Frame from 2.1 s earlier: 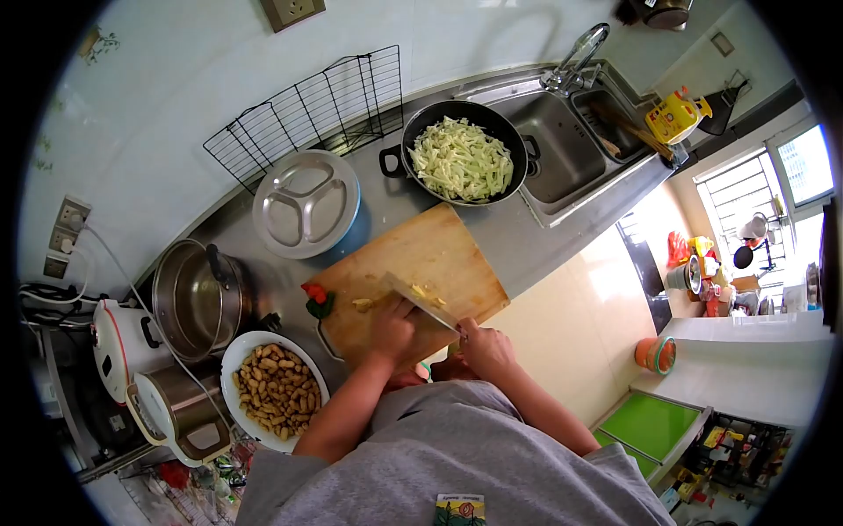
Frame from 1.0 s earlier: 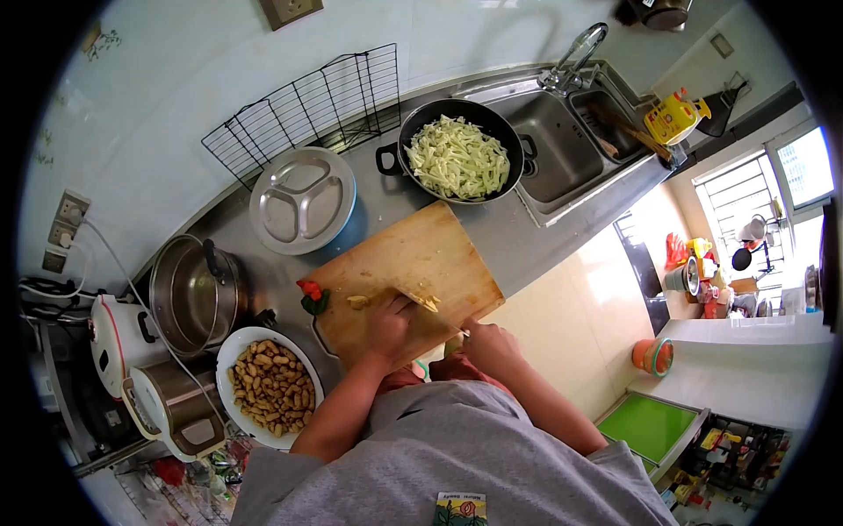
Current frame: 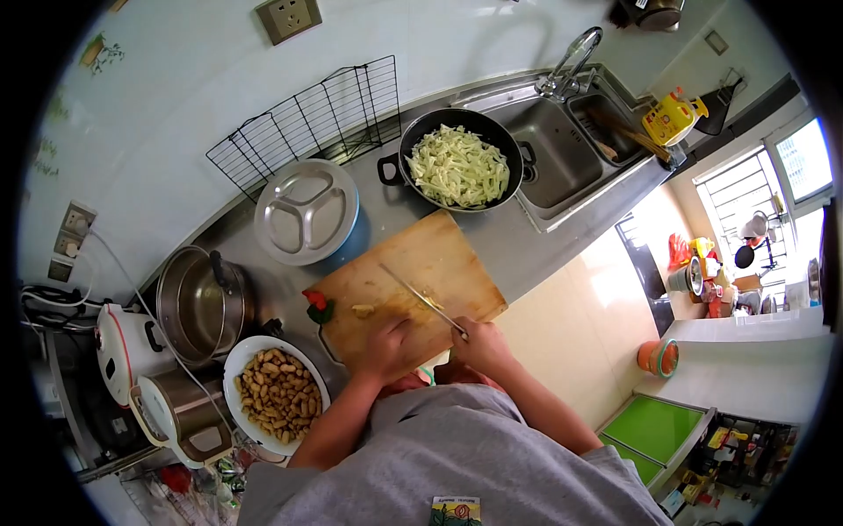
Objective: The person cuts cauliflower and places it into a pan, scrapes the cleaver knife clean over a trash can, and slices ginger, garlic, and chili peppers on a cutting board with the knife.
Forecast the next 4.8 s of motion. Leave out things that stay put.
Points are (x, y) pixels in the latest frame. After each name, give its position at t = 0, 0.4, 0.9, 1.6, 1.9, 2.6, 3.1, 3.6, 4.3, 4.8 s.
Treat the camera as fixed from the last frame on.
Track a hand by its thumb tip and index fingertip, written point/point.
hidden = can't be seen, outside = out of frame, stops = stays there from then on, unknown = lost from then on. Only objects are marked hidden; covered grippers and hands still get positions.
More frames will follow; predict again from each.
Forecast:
cleaver knife: (418, 293) (436, 300) (456, 307) (459, 299) (448, 294) (455, 289) (416, 314) (408, 314) (398, 314) (434, 303)
red chili pepper: (315, 299) (315, 299) (315, 299) (315, 299) (315, 299) (315, 299) (324, 299) (338, 305) (361, 314) (384, 313)
green chili peppers: (320, 313) (320, 313) (320, 313) (320, 313) (320, 313) (320, 313) (331, 310) (337, 329) (374, 332) (370, 337)
sliced yellow ginger strips: (428, 300) (436, 297) (453, 276) stops
small ginger chunk: (362, 309) (362, 309) (362, 309) (362, 309) (362, 309) (362, 309) (362, 309) (353, 303) (340, 294) (340, 294)
left hand: (407, 332)/(410, 323) (392, 330)/(392, 323) (432, 293)/(434, 289) (390, 281)/(393, 280) (424, 296)/(435, 294) (382, 298)/(378, 283) (332, 321)/(319, 290) (341, 336)/(335, 325) (369, 339)/(371, 325) (367, 349)/(366, 335)
right hand: (455, 334)/(454, 325) (473, 332)/(474, 326) (483, 338)/(489, 311) (497, 339)/(500, 317) (486, 340)/(490, 325) (489, 339)/(491, 325) (454, 353)/(455, 338) unknown

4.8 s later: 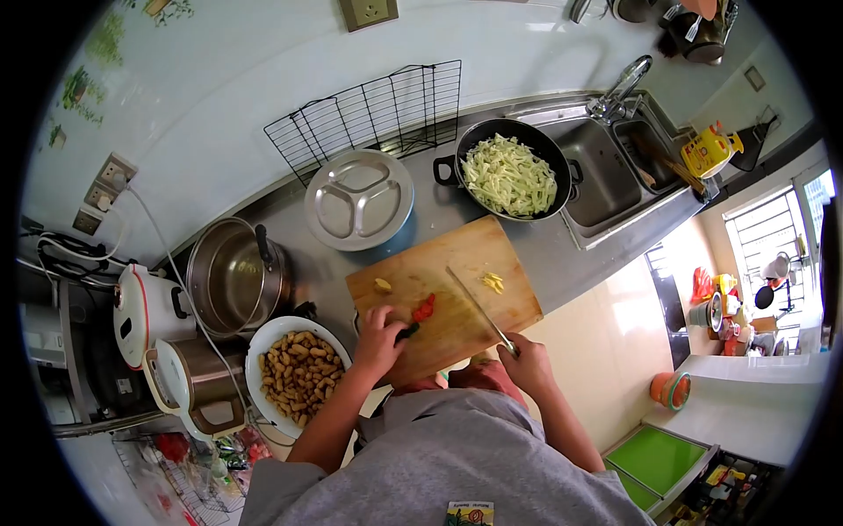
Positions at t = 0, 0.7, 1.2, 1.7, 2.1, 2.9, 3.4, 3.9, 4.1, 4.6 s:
cleaver knife: (476, 304) (472, 318) (471, 314) (451, 296) (460, 309) (446, 294) (452, 307) (436, 295) (445, 305) (434, 294)
red chili pepper: (424, 309) (448, 305) (449, 302) (449, 300) stops
green chili peppers: (407, 331) (389, 326) stops
left hand: (402, 342)/(404, 328) (453, 313)/(446, 301) (453, 313)/(456, 302) (452, 313)/(455, 301) (452, 314)/(452, 307) (450, 315)/(452, 305) (454, 316)/(450, 311) (447, 315)/(448, 305) stops
right hand: (501, 348)/(504, 338) (501, 356)/(504, 341) (508, 359)/(509, 347) (482, 325)/(483, 314) (499, 342)/(498, 329) (474, 321)/(476, 312) (488, 337)/(490, 334) (467, 321)/(469, 314) (481, 332)/(484, 329) (470, 326)/(473, 323)

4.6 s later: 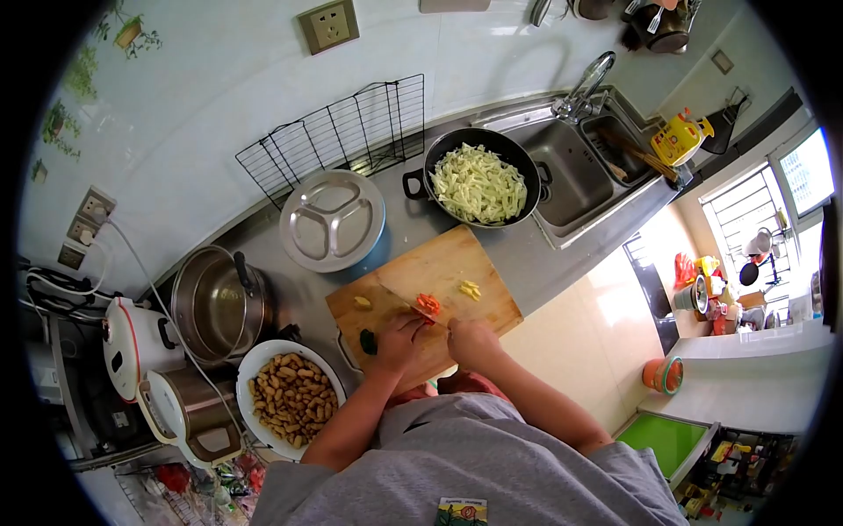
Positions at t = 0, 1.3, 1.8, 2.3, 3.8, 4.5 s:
cleaver knife: (412, 306) (409, 303) (397, 306) (431, 302) (401, 306) (420, 299)
red chili pepper: (427, 305) (432, 307) (429, 308) (433, 307) (433, 307) (441, 295)
left hand: (425, 327)/(423, 320) (419, 330)/(419, 323) (417, 331)/(416, 324) (421, 326)/(423, 318) (426, 335)/(430, 327) (372, 355)/(372, 341)
right hand: (450, 335)/(454, 332) (446, 336)/(450, 337) (436, 338)/(438, 333) (467, 343)/(469, 342) (440, 332)/(443, 326) (457, 333)/(463, 332)

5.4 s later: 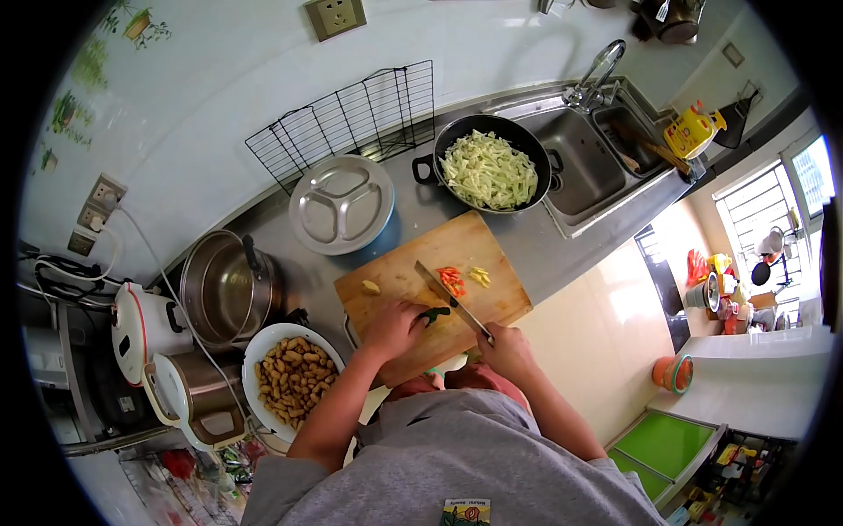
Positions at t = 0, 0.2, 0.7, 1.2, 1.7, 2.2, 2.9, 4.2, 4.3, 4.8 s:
cleaver knife: (447, 295) (446, 295) (436, 304) (425, 299) (427, 303) (418, 296) (419, 301) (415, 295) (411, 290) (421, 289)
right hand: (480, 335)/(485, 336) (480, 336)/(484, 337) (477, 340)/(481, 336) (465, 332)/(466, 325) (467, 331)/(468, 326) (451, 321)/(454, 317) (456, 326)/(459, 322) (449, 326)/(453, 321) (444, 322)/(448, 318) (452, 328)/(462, 329)

